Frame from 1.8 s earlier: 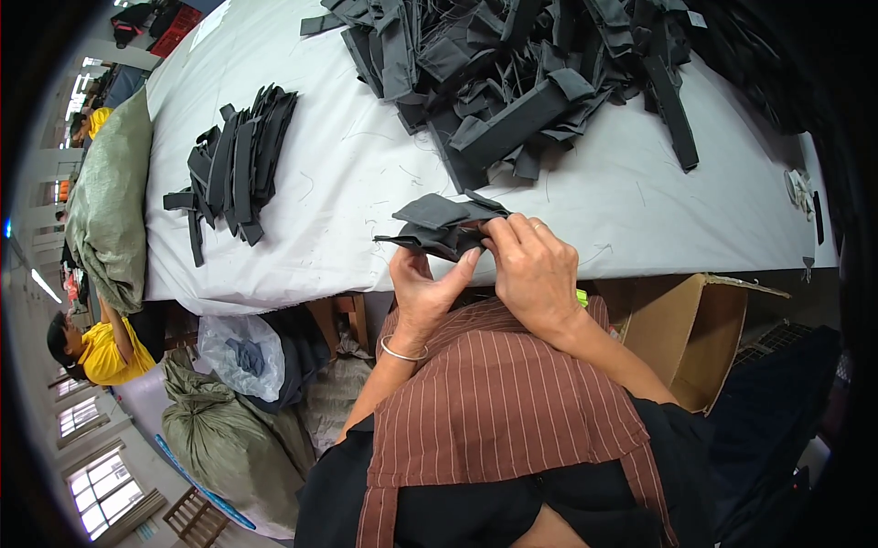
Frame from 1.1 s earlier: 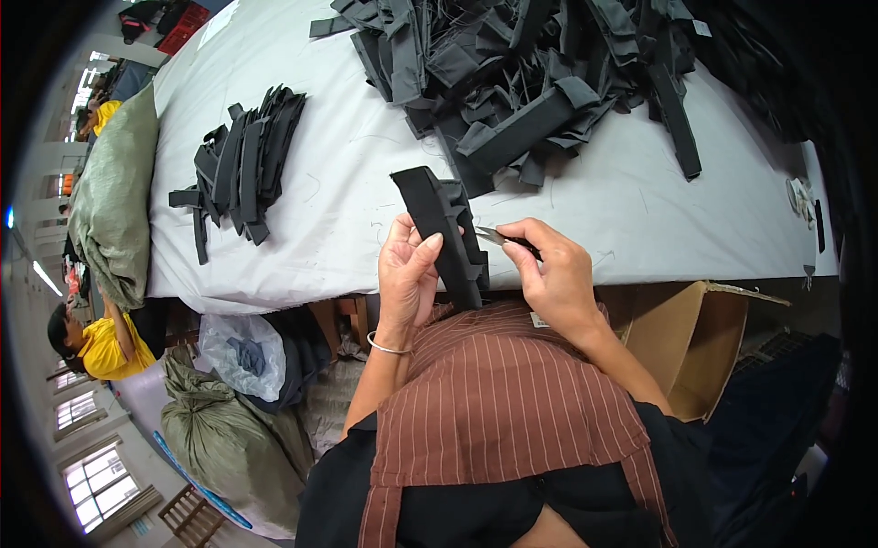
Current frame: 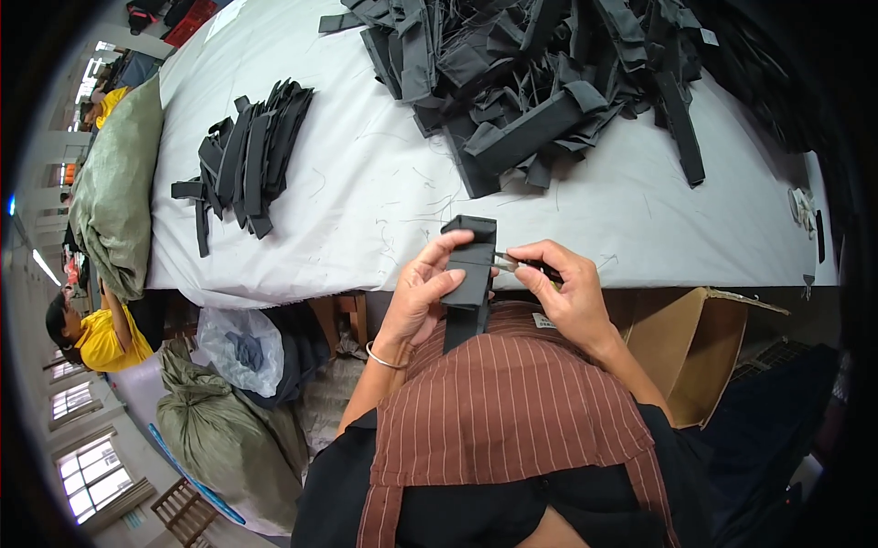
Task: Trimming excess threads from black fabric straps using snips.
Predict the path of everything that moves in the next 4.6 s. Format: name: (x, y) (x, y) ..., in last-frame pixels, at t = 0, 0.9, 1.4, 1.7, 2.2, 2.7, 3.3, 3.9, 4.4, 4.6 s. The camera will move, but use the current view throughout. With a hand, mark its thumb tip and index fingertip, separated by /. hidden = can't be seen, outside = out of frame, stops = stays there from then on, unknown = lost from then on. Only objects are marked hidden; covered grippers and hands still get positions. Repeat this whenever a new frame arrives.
thread snips with green ribbon: (525, 266) (521, 275) (521, 279) (518, 276) (519, 277) (510, 280) (512, 279) (511, 279) (509, 272) (532, 253)
left hand: (459, 270)/(467, 244) (462, 288)/(468, 237) (460, 289)/(467, 238) (455, 288)/(464, 238) (455, 293)/(465, 241) (457, 300)/(468, 249) (462, 298)/(471, 246) (462, 297)/(464, 244) (463, 291)/(467, 235) (453, 281)/(467, 231)
right hand: (520, 268)/(516, 254) (516, 275)/(513, 270) (516, 281)/(517, 274) (516, 277)/(514, 272) (511, 282)/(510, 270) (506, 284)/(510, 269) (507, 284)/(515, 274) (505, 283)/(513, 274) (508, 275)/(515, 267) (532, 254)/(522, 251)

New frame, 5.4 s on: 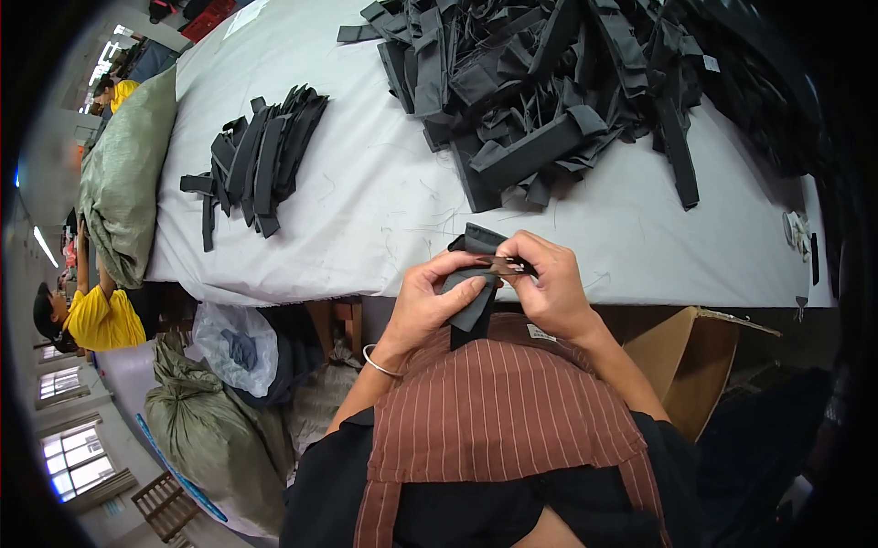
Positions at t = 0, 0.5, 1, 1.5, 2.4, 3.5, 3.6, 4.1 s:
thread snips with green ribbon: (513, 266) (513, 277) (504, 288) (498, 288) (499, 293) (520, 210) (518, 219) (504, 280)
left hand: (477, 281)/(483, 261) (456, 268)/(461, 264) (457, 272)/(461, 266) (452, 272)/(451, 252) (454, 278)/(453, 252) (479, 291)/(480, 257) (482, 308)/(490, 280) (472, 286)/(468, 253)
right hand: (508, 270)/(505, 264) (506, 281)/(510, 266) (496, 285)/(502, 284) (493, 286)/(504, 284) (497, 290)/(504, 291) (494, 207)/(499, 210) (490, 219)/(495, 212) (502, 292)/(499, 270)

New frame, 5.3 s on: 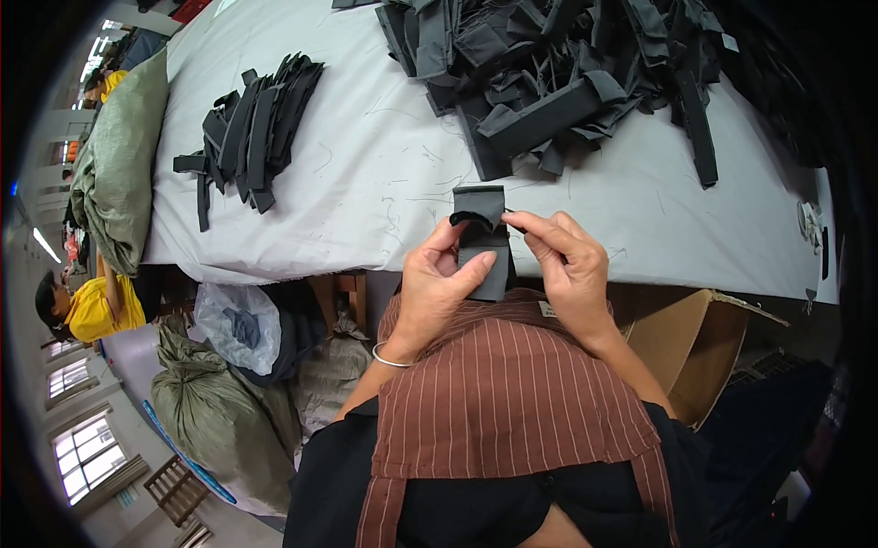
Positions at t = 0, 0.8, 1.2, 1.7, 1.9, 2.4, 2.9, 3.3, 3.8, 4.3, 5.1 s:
black fabric strap: (481, 244) (482, 247) (488, 226) (483, 208) (469, 195) (484, 205) (493, 227) (512, 225) (480, 241) (465, 247) (469, 253)
thread snips with green ribbon: (523, 227) (531, 248) (534, 264) (543, 260) (537, 234) (526, 209) (514, 292) (568, 190) (546, 170) (529, 227) (489, 247)
left hand: (494, 261)/(486, 221) (491, 266)/(487, 224) (487, 261)/(470, 213) (476, 241)/(473, 217) (466, 235)/(466, 217) (483, 242)/(479, 231) (448, 207)/(474, 198) (498, 255)/(494, 213) (478, 198)/(474, 183) (445, 200)/(454, 228) (444, 204)/(448, 241)
right hand: (523, 240)/(509, 213) (521, 252)/(522, 239) (518, 253)/(507, 231) (517, 272)/(512, 252) (521, 252)/(524, 226) (505, 232)/(505, 220) (518, 272)/(503, 268) (552, 188)/(555, 175) (510, 176)/(522, 193) (514, 235)/(520, 213) (483, 256)/(493, 241)

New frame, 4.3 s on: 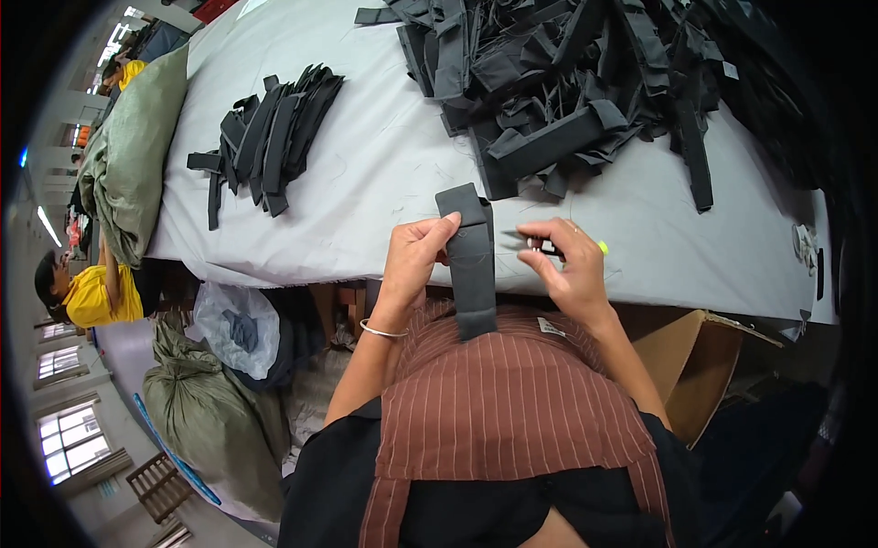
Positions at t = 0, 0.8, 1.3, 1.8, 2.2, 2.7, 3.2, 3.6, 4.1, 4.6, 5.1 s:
black fabric strap: (471, 260) (474, 267) (471, 261) (493, 263) (494, 264) (500, 261) stops
thread snips with green ribbon: (532, 244) (494, 261) (490, 307) (520, 211) (526, 211) (534, 206) (536, 222) (509, 269) (500, 256) stops
left hand: (454, 215)/(461, 242) (453, 219)/(455, 255) (453, 220)/(453, 255) (489, 242)/(491, 236) (478, 240)/(475, 247) (498, 248)/(487, 246) (477, 245)/(477, 258) stops
right hand: (518, 251)/(524, 230) (488, 270)/(498, 256) (480, 309)/(485, 282) (486, 215)/(490, 205) (495, 209)/(507, 224) (504, 208)/(511, 220) (506, 220)/(513, 210) (510, 276)/(513, 254) (508, 267)/(510, 247) (508, 259)/(512, 244) (506, 260)/(510, 248)

